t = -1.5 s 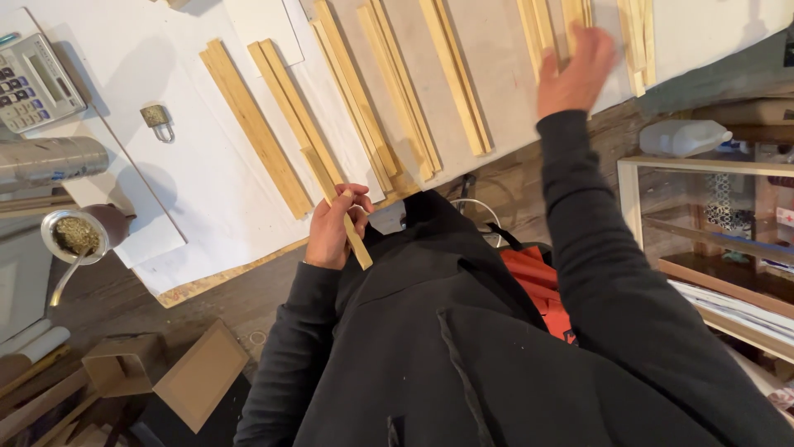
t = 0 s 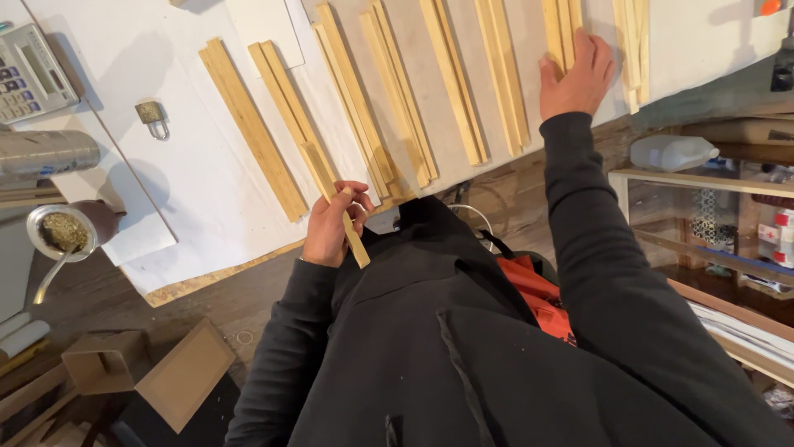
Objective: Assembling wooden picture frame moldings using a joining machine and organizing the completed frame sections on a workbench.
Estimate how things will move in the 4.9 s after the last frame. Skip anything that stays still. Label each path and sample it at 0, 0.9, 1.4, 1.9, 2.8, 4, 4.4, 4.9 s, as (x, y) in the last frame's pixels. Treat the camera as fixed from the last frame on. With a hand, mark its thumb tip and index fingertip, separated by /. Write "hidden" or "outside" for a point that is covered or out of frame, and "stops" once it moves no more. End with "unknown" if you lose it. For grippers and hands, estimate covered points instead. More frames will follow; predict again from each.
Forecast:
short light wooden molding strip: (336, 206) (336, 208) (249, 264) (170, 444) outside outside outside outside
left hand: (347, 188)/(364, 190) (346, 192)/(363, 191) (254, 303)/(282, 299) outside outside outside outside outside
right hand: (546, 65)/(575, 35) (508, 68)/(523, 46) (237, 245)/(244, 245) (168, 444)/(175, 439) outside outside outside outside

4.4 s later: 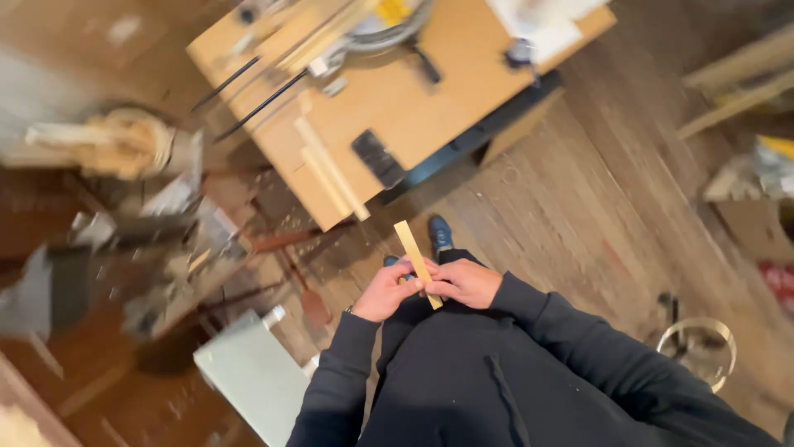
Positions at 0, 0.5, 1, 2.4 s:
short light wooden molding strip: (418, 264) (632, 214) outside outside
left hand: (422, 281)/(432, 271) (634, 227)/(642, 228) outside outside
right hand: (429, 289)/(424, 287) (633, 249)/(623, 243) outside unknown

